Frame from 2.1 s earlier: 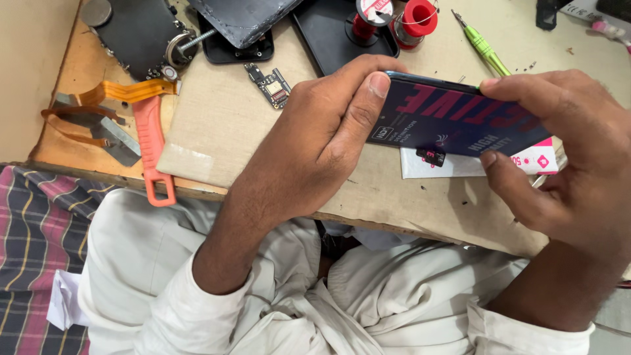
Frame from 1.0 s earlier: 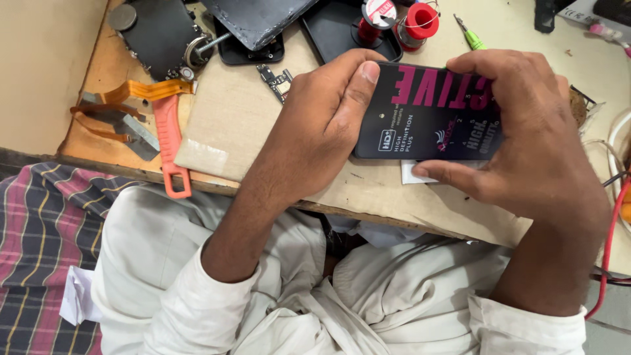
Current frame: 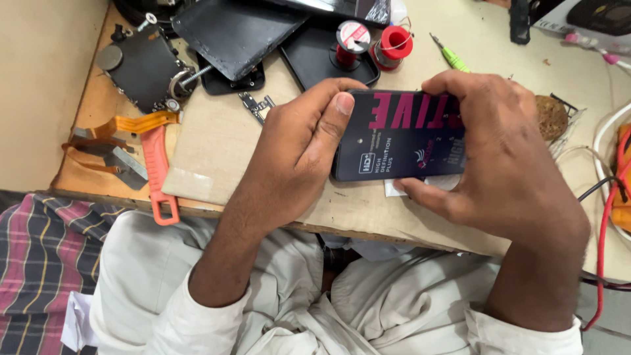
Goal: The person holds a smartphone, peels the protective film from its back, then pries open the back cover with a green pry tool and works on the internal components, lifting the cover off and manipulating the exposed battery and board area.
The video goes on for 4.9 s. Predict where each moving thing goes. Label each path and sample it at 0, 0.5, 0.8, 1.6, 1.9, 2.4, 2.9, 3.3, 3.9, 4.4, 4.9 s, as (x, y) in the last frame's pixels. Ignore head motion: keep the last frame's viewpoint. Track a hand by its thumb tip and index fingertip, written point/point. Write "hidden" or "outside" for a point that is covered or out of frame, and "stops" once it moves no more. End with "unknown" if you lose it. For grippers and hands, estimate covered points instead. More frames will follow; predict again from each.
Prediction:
black smartphone with printed screen film: (419, 134) (418, 136) (420, 136) (288, 124) (326, 100) (298, 143) (296, 137) (296, 137) (293, 136) (297, 137) (300, 135)
left hand: (348, 94)/(363, 96) (346, 96)/(364, 98) (346, 95)/(366, 99) (92, 129)/(290, 58) (217, 123)/(304, 49) (235, 199)/(265, 54) (237, 176)/(286, 56) (240, 175)/(282, 46) (226, 205)/(278, 45) (235, 215)/(270, 27) (243, 217)/(291, 23)
right hand: (404, 186)/(433, 90) (415, 187)/(436, 87) (413, 190)/(438, 86) (262, 227)/(356, 82) (299, 185)/(367, 73) (287, 224)/(349, 101) (279, 215)/(347, 98) (277, 211)/(350, 96) (278, 217)/(351, 99) (285, 215)/(354, 99) (289, 212)/(356, 99)

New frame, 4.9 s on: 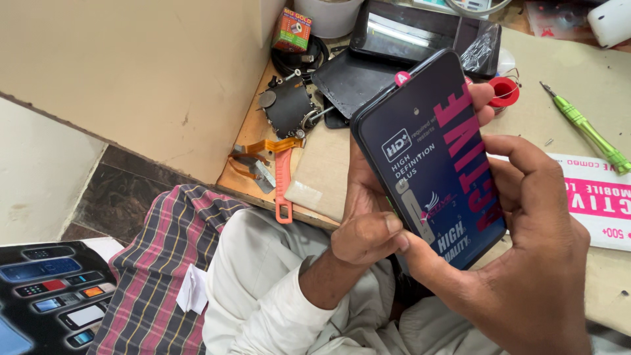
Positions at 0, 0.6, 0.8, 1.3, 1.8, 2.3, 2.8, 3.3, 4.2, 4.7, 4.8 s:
black smartphone with printed screen film: (433, 166) (432, 170) (430, 171) (431, 171) (429, 172) (432, 170) (414, 161) (414, 154) (408, 144) (405, 145) (402, 146)
left hand: (397, 221)/(436, 79) (386, 212)/(442, 92) (389, 211)/(433, 96) (390, 211)/(404, 85) (388, 212)/(394, 90) (390, 201)/(441, 99) (307, 129)/(415, 108) (305, 118)/(427, 98) (309, 112)/(425, 95) stops
right hand: (406, 228)/(485, 140) (403, 233)/(482, 142) (404, 233)/(484, 143) (402, 232)/(485, 141) (401, 232)/(484, 144) (402, 227)/(486, 142) (426, 226)/(493, 144) (546, 154)/(485, 153) (538, 147)/(482, 141) (508, 153)/(465, 134) (494, 161)/(464, 128)

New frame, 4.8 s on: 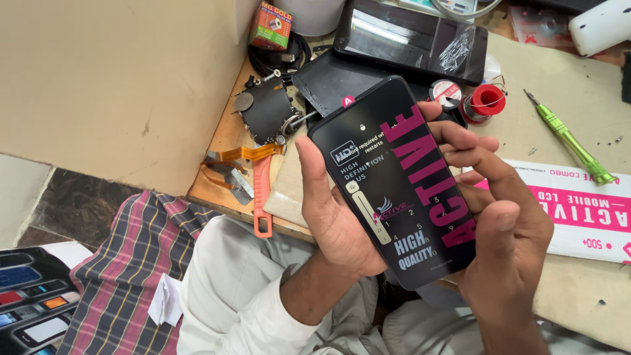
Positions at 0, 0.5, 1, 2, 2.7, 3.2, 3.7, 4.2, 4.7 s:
black smartphone with printed screen film: (399, 182) (396, 184) (394, 184) (392, 184) (391, 181) (410, 186) (429, 189) (429, 190) (429, 196)
left hand: (293, 141)/(427, 128) (295, 140)/(419, 132) (292, 141)/(418, 131) (293, 136)/(419, 130) (296, 138)/(414, 133) (331, 130)/(431, 134) (355, 131)/(450, 144) (355, 134)/(448, 149) (352, 135)/(459, 136)
right hand: (506, 209)/(464, 158) (530, 218)/(461, 164) (527, 214)/(458, 164) (542, 207)/(458, 181) (541, 205)/(455, 170) (599, 325)/(477, 179) (590, 352)/(433, 211) (591, 350)/(439, 206) (589, 336)/(495, 189)

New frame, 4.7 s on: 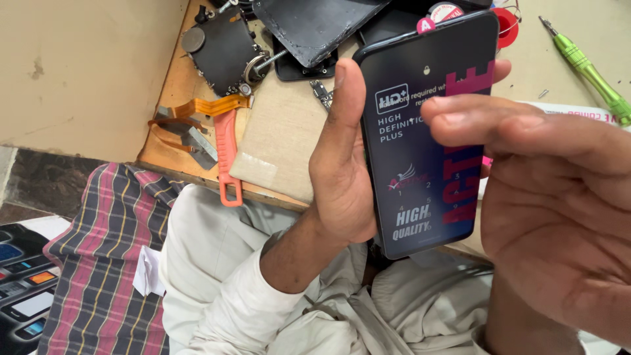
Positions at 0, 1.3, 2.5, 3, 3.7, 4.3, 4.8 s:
black smartphone with printed screen film: (425, 140) (413, 137) (413, 137) (412, 135) (418, 141) stops
left hand: (326, 63)/(466, 59) (377, 89)/(454, 92) (366, 87)/(444, 99) (366, 85)/(446, 104) (323, 82)/(435, 105) (326, 78)/(448, 101) (327, 81)/(446, 102)
right hand: outside/(511, 126) outside/(630, 71) outside/(595, 40) outside/(593, 38) outside/(600, 51) outside/(583, 54) outside/(575, 63)

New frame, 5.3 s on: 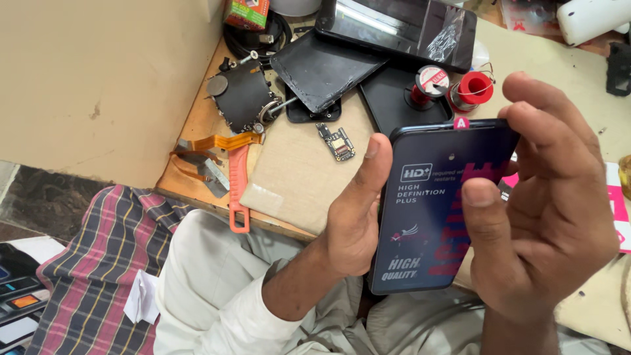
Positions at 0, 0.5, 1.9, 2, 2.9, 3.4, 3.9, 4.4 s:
black smartphone with printed screen film: (437, 205) (384, 176) (397, 185) (397, 184) (382, 172) (381, 175) (523, 178) (531, 194)
left hand: (371, 133)/(450, 158) (294, 102)/(400, 102) (312, 122)/(432, 142) (305, 121)/(430, 140) (291, 120)/(409, 127) (268, 125)/(402, 111) (423, 250)/(433, 128) (499, 248)/(511, 172)
right hand: (478, 176)/(524, 130) (392, 301)/(392, 212) (414, 248)/(459, 137) (417, 247)/(460, 138) (433, 222)/(456, 145) (424, 238)/(446, 148) (592, 193)/(620, 193) (566, 230)/(567, 202)

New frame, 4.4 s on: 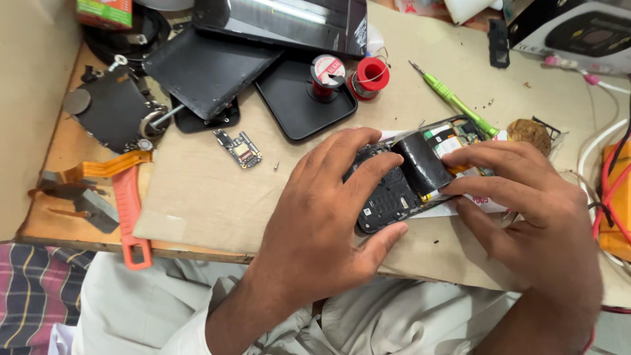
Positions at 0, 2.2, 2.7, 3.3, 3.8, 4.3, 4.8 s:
black smartphone with printed screen film: (419, 176) (419, 148) (403, 165) (341, 210) (335, 214) (342, 234) (328, 214)
green screwdriver: (456, 102) (491, 173) (483, 188) (415, 226) (377, 246) (412, 273) (395, 250)
left hand: (398, 233)/(393, 159) (396, 202)/(389, 113) (384, 216)/(374, 125) (333, 264)/(309, 157) (322, 271)/(291, 162) (333, 284)/(303, 179) (321, 269)/(294, 164)
right hand: (457, 203)/(450, 178) (535, 175)/(527, 182) (459, 183)/(481, 170) (398, 225)/(437, 223) (391, 208)/(477, 277) (399, 282)/(432, 255) (371, 249)/(401, 217)

